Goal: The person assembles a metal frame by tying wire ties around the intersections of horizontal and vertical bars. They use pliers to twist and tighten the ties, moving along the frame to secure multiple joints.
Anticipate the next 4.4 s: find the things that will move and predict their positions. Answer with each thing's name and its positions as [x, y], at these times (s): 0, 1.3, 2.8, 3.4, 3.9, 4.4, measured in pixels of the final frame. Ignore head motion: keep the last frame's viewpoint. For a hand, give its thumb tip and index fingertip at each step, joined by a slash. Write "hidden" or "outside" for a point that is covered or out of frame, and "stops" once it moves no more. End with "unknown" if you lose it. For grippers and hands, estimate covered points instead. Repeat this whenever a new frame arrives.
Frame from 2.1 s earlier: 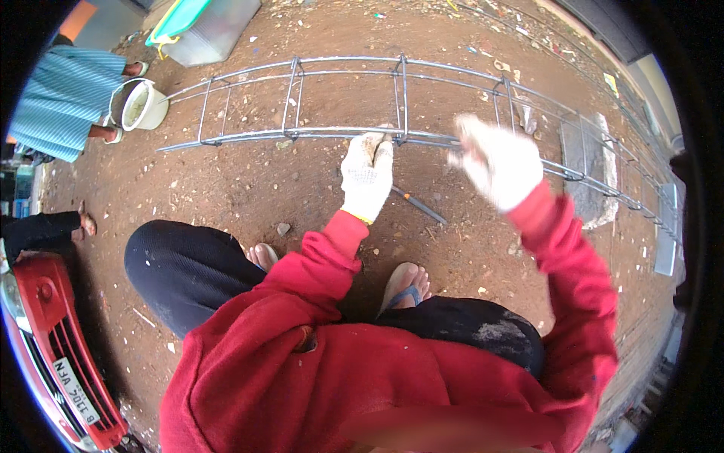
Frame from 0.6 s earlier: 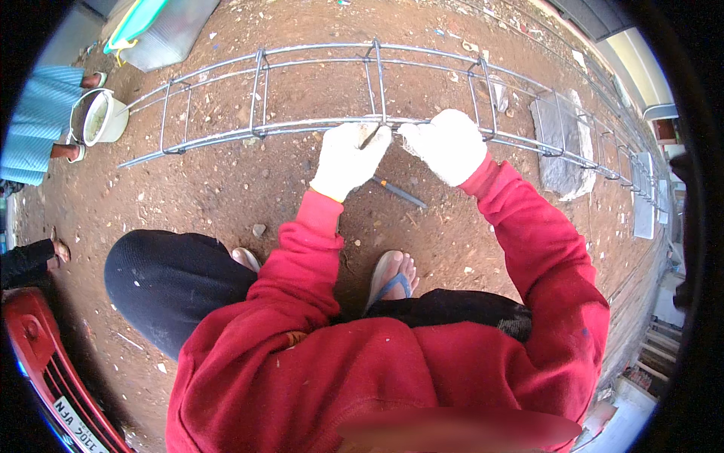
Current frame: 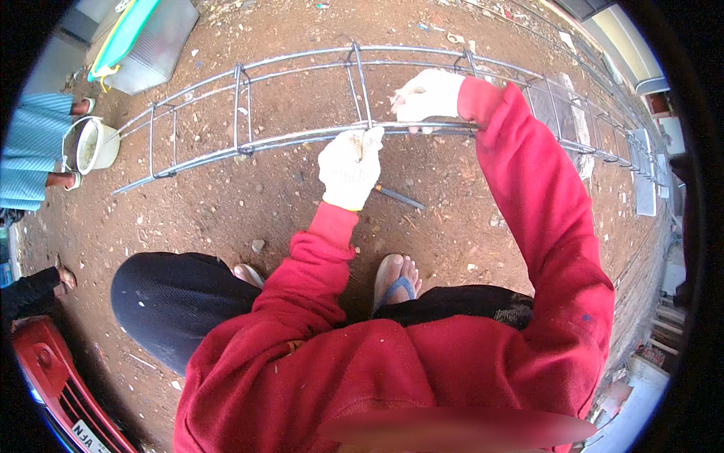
pliers with gray and orange handles: [379, 189] [379, 189] [379, 189] [379, 189] [351, 198] [443, 189]
thin metal tie wire: [377, 128] [367, 146] [375, 142] [371, 136] [368, 130] [368, 130]
left hand: [376, 133]/[373, 138] [362, 151]/[363, 162] [352, 136]/[361, 149] [407, 126]/[379, 116] [338, 236]/[316, 235] [424, 188]/[435, 192]
right hand: [406, 116]/[399, 114] [384, 172]/[370, 168] [401, 170]/[389, 160] [320, 204]/[301, 186] [384, 210]/[391, 186] [472, 238]/[473, 190]

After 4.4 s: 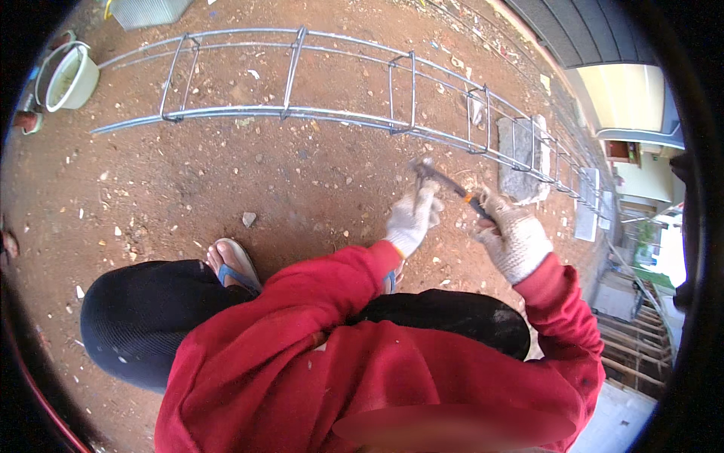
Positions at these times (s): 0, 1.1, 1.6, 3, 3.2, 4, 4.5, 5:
pliers with gray and orange handles: [443, 190] [455, 161] [473, 173] [477, 199] [468, 197] [481, 184] [480, 167] [473, 181]
thin metal tie wire: [409, 130] [409, 130] [409, 130] [418, 140] [414, 138] [410, 129] [399, 115] [404, 123]
left hand: [425, 187]/[428, 191] [449, 168]/[430, 151] [464, 176]/[464, 186] [449, 171]/[459, 165] [442, 166]/[454, 155] [466, 147]/[477, 157] [471, 127]/[475, 130] [466, 136]/[473, 141]
right hand: [475, 232]/[479, 196] [487, 189]/[495, 175] [499, 197]/[502, 191] [487, 260]/[510, 228] [478, 272]/[498, 246] [492, 241]/[519, 215] [500, 222]/[519, 178] [474, 243]/[484, 242]

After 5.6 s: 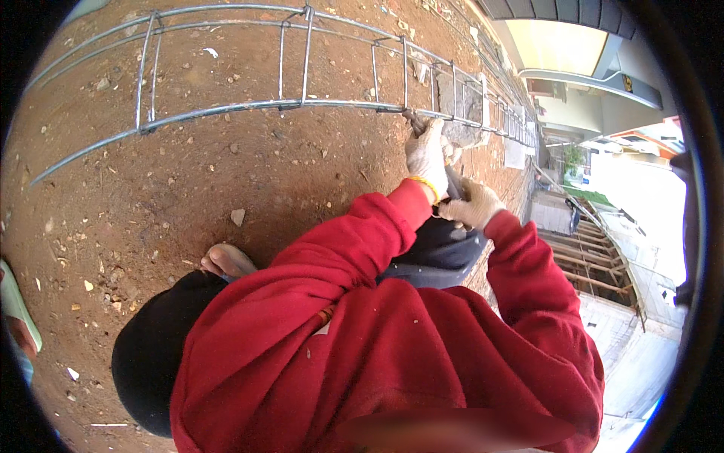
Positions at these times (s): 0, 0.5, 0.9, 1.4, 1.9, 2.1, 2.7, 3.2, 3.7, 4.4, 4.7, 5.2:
pliers with gray and orange handles: [441, 161] [421, 151] [406, 155] [376, 166] [330, 160] [317, 166] [318, 182] stops
thin metal tie wire: [406, 111] [394, 105] [392, 107] [391, 107] [391, 107] [391, 107] [391, 107] [391, 107] [391, 107] hidden hidden hidden
thin metal tie wire: hidden hidden hidden hidden hidden hidden [363, 170] [372, 176] [348, 176] [264, 164] [246, 139] [259, 94]
left hand: [436, 119]/[438, 133] [421, 130]/[425, 123] [410, 117]/[415, 126] [379, 133]/[376, 135] [326, 142]/[326, 131] [306, 148]/[302, 140] [363, 164]/[360, 164] [368, 173]/[366, 172] [355, 182]/[354, 177] [268, 155]/[268, 154] [252, 129]/[247, 127] [268, 102]/[268, 96]
right hand: [446, 202]/[452, 191] [436, 184]/[427, 192] [429, 194]/[412, 189] [397, 205]/[381, 200] [363, 196]/[354, 190] [355, 200]/[349, 198] [381, 156]/[361, 138] [390, 146]/[371, 130] [383, 157]/[363, 140] [376, 151]/[365, 123] [340, 44]/[320, 24] [264, 63]/[247, 56]

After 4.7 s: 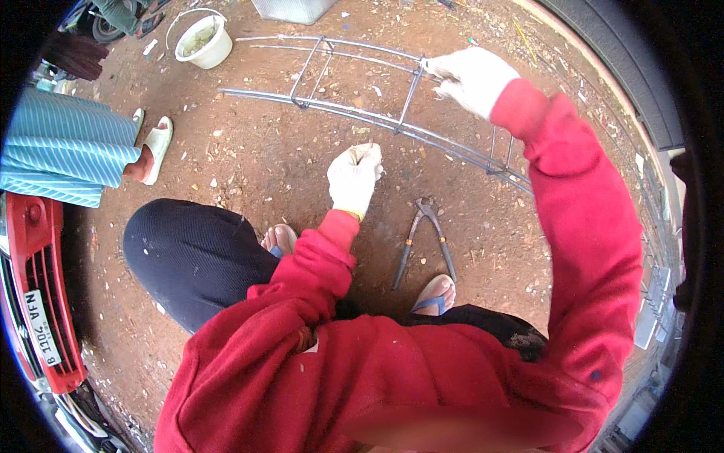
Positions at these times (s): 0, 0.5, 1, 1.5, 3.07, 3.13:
thin metal tie wire: [371, 156] [385, 121] [392, 121] [394, 117] [406, 122] [405, 123]
left hand: [377, 150]/[377, 149] [388, 128]/[393, 127] [377, 122]/[391, 125] [383, 113]/[393, 123] [400, 126]/[402, 130] [401, 126]/[402, 131]
right hand: [441, 90]/[428, 72] [399, 102]/[390, 94] [411, 105]/[389, 91] [402, 90]/[397, 81] [423, 121]/[418, 128] [422, 125]/[418, 132]

